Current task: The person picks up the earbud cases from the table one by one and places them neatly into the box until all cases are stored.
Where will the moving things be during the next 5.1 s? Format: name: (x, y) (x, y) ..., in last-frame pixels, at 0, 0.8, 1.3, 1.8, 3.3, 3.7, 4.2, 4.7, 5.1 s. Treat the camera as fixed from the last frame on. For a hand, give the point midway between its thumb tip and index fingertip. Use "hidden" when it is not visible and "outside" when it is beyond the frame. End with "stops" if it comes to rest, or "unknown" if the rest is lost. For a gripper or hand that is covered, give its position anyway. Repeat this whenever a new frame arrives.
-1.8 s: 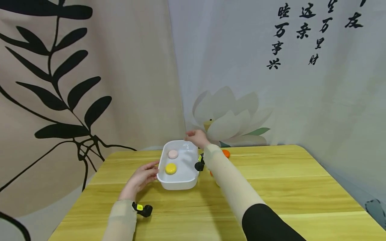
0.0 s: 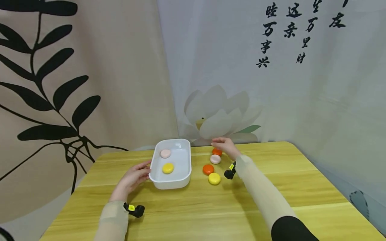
pale pink round earbud case: (215, 159) (215, 159) (215, 159) (215, 159) (221, 152) (221, 149) (221, 145) (220, 142) (219, 140)
right hand: (208, 142) (212, 154) (210, 157) (209, 159) (216, 151) (216, 147) (216, 144) (214, 142) (213, 139)

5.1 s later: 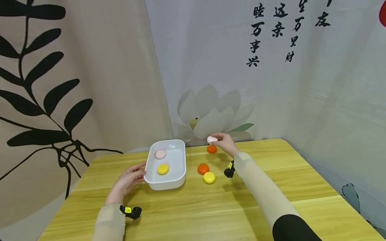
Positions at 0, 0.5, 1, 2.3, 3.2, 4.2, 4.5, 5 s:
pale pink round earbud case: (212, 139) (210, 137) (207, 134) (195, 134) (187, 133) (181, 133) (180, 134) (176, 134)
right hand: (207, 139) (205, 136) (202, 134) (189, 134) (182, 133) (176, 133) (174, 134) (170, 134)

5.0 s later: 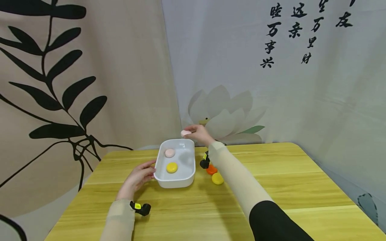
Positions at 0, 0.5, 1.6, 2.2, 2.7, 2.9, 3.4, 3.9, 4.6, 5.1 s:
pale pink round earbud case: (186, 133) (180, 134) (173, 142) (171, 147) (170, 152) stops
right hand: (180, 133) (175, 134) (167, 142) (166, 147) (165, 152) (165, 153) (165, 152) (172, 144) (207, 138) (219, 141)

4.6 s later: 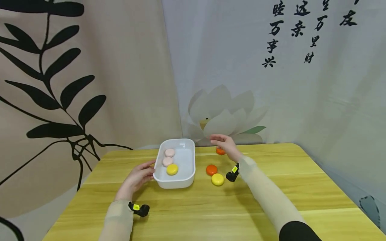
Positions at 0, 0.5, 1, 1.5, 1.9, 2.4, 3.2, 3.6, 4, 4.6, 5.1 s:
orange round earbud case: (221, 151) (221, 151) (221, 151) (221, 150) (221, 150) (221, 149) (222, 150) (222, 149) (224, 144) (223, 140) (224, 138)
right hand: (207, 138) (219, 141) (220, 145) (218, 147) (217, 148) (217, 148) (217, 148) (217, 147) (219, 143) (219, 139) (219, 137)

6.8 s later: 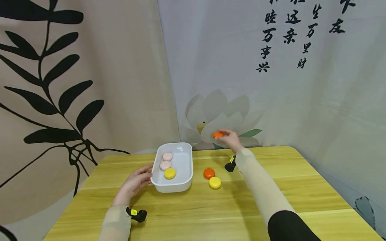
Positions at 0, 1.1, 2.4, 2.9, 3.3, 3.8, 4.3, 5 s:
orange round earbud case: (218, 135) (214, 131) (204, 127) (201, 127) (198, 128) (194, 130) (190, 133) (184, 136)
right hand: (214, 134) (209, 129) (199, 126) (196, 127) (193, 128) (188, 130) (185, 132) (179, 136)

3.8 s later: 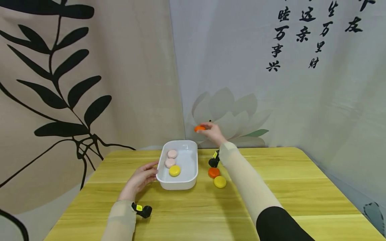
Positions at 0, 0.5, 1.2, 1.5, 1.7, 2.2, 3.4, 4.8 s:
orange round earbud case: (200, 129) (197, 131) (190, 134) (185, 137) (184, 138) (182, 139) (176, 148) (180, 159)
right hand: (195, 128) (191, 130) (185, 133) (182, 136) (180, 137) (177, 139) (172, 147) (171, 146)

